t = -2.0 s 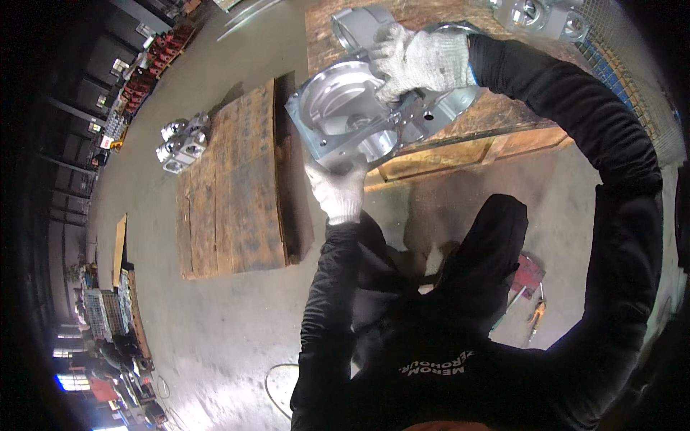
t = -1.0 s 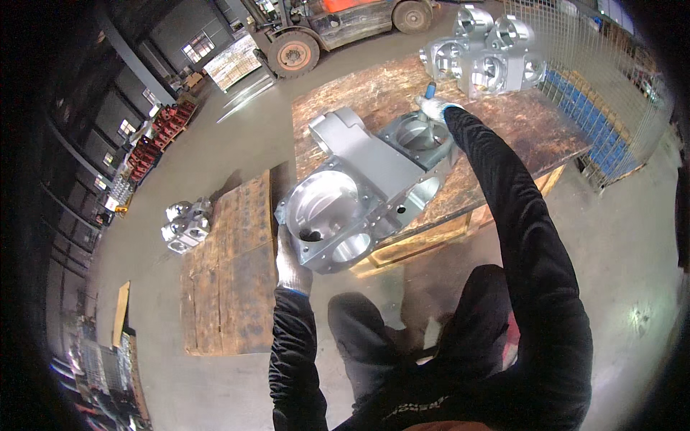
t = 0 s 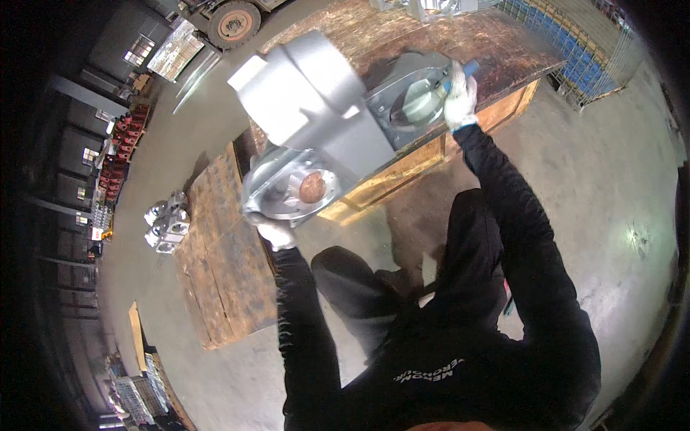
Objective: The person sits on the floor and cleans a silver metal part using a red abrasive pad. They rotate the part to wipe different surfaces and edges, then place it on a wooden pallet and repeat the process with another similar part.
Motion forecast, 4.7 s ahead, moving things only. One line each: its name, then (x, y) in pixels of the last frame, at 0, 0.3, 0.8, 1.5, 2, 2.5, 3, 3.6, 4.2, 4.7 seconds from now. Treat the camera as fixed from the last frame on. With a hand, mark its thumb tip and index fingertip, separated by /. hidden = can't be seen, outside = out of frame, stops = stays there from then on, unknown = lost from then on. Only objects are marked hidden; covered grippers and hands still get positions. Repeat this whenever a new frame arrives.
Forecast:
large silver cast metal housing: (340, 135) (350, 121) (329, 140) (331, 134) (330, 136) (333, 125) (336, 132) (335, 175) (350, 143) (346, 144)
blue-handled deburring tool: (464, 73) (479, 77) (381, 184) (353, 218) (325, 224) (309, 216) (316, 175) (348, 169) (376, 163) (376, 192)
left hand: (242, 215)/(255, 183) (289, 219)/(282, 202) (264, 194)/(241, 183) (274, 173)/(275, 160) (274, 176)/(273, 163) (274, 172)/(273, 157) (275, 163)/(277, 152) (258, 167)/(265, 157) (277, 187)/(264, 166) (260, 178)/(276, 164)
right hand: (450, 67)/(450, 67) (464, 71)/(468, 64) (378, 193)/(383, 179) (345, 222)/(352, 214) (319, 234)/(332, 234) (298, 230)/(315, 223) (317, 184)/(313, 165) (331, 163)/(341, 134) (376, 169)/(377, 160) (376, 197)/(374, 187)

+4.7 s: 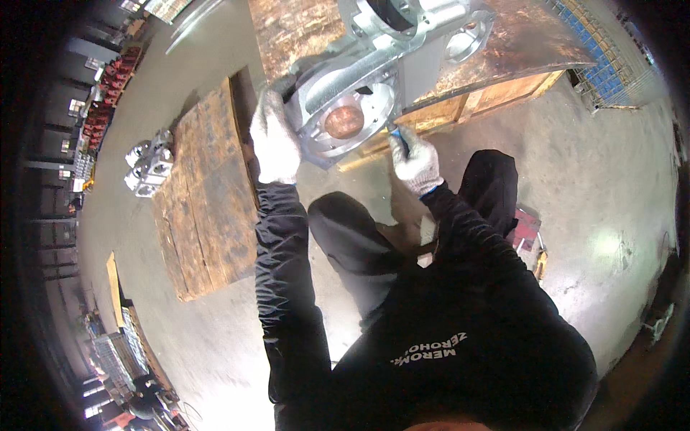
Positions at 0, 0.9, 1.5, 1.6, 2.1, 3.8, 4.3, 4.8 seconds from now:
large silver cast metal housing: (383, 70) (401, 57) (375, 64) (387, 64) (405, 62) (391, 57) (391, 68) (391, 63)
blue-handled deburring tool: (396, 134) (452, 132) (462, 112) (467, 109) (481, 96) hidden hidden (497, 46)
left hand: (271, 96)/(291, 83) (329, 104)/(315, 69) (250, 37)/(241, 1) outside outside outside outside outside
right hand: (394, 139)/(394, 127) (448, 138)/(448, 129) (457, 115)/(466, 109) (463, 110)/(470, 104) (476, 97)/(483, 88) (439, 61)/(451, 66) (475, 36)/(492, 46) (500, 47)/(503, 53)

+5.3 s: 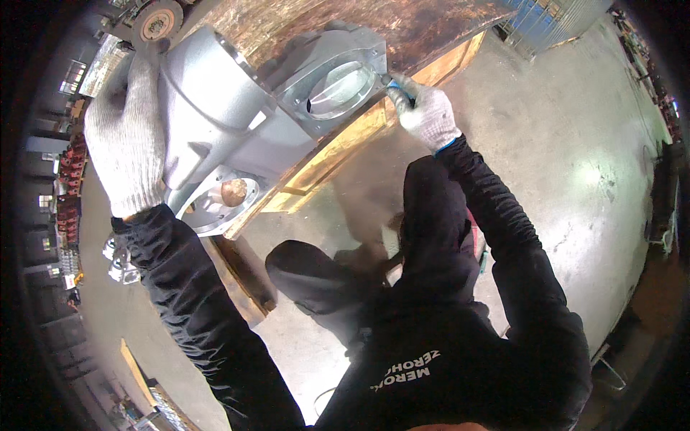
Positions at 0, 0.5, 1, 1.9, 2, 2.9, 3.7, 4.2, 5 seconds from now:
large silver cast metal housing: (264, 127) (258, 127) (260, 116) (237, 130) (231, 134) (239, 128) stops
blue-handled deburring tool: (395, 86) (373, 121) (387, 81) (365, 136) (362, 135) hidden (370, 106) (359, 159) (234, 84)
left hand: (152, 46)/(146, 51) (152, 50)/(157, 56) (170, 63)/(153, 37) (115, 100)/(121, 97) (110, 102)/(116, 100) (119, 85)/(118, 85) (119, 89)/(118, 87) (116, 93)/(112, 97) (133, 75)/(131, 75)
right hand: (393, 93)/(393, 81) (366, 121)/(375, 107) (401, 60)/(392, 55) (370, 144)/(366, 126) (367, 144)/(363, 128) (346, 201)/(353, 190) (373, 115)/(374, 104) (362, 163)/(358, 153) (238, 96)/(224, 73)

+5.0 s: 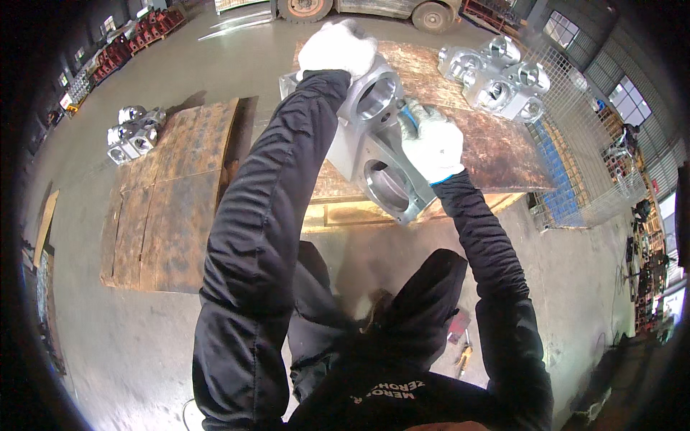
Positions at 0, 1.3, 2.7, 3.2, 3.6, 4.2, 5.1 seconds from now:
large silver cast metal housing: (364, 140) (363, 136) (365, 134) (380, 138) (365, 135) (359, 143) (358, 143)
blue-handled deburring tool: (408, 114) hidden (431, 151) (395, 234) (397, 227) (384, 220) (399, 190)
left hand: (367, 36)/(353, 31) (375, 34)/(364, 31) (342, 34)/(303, 31) (379, 40)/(372, 32) (392, 36)/(378, 17) (405, 36)/(388, 21) (397, 27)/(384, 16)
right hand: (403, 122)/(408, 103) (399, 70)/(409, 64) (423, 153)/(412, 154) (383, 232)/(384, 215) (390, 228)/(398, 208) (382, 224)/(387, 211) (405, 196)/(403, 187)

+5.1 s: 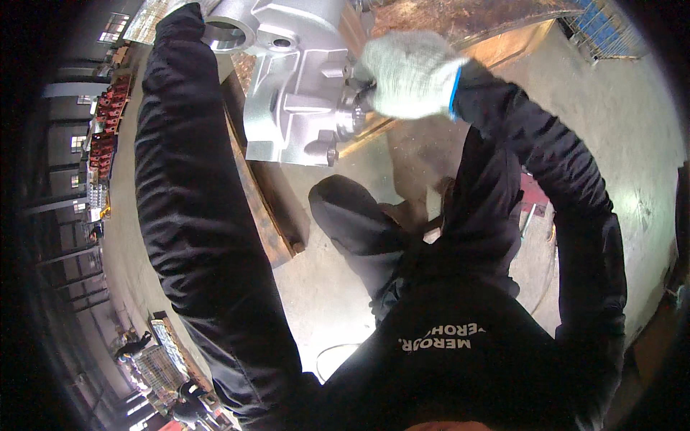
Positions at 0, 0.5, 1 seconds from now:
blue-handled deburring tool: (364, 88) (384, 110) (422, 122)
right hand: (373, 92)/(370, 81) (379, 117)/(373, 110) (421, 127)/(419, 114)

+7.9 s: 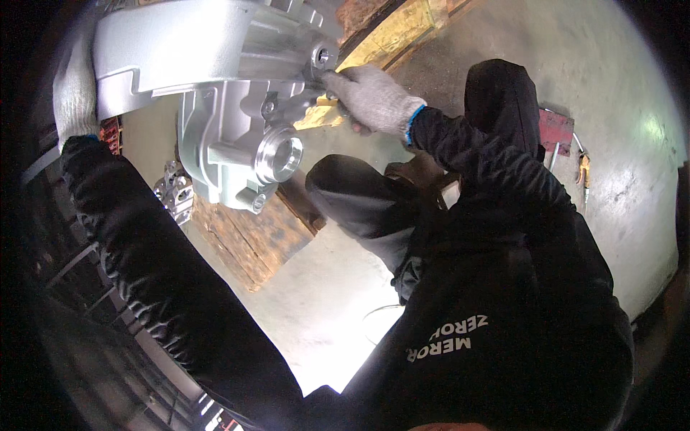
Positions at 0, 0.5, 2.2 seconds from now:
blue-handled deburring tool: (329, 92) (347, 57) (348, 62)
right hand: (319, 81)/(333, 104) (341, 55)/(343, 68) (321, 60)/(330, 72)

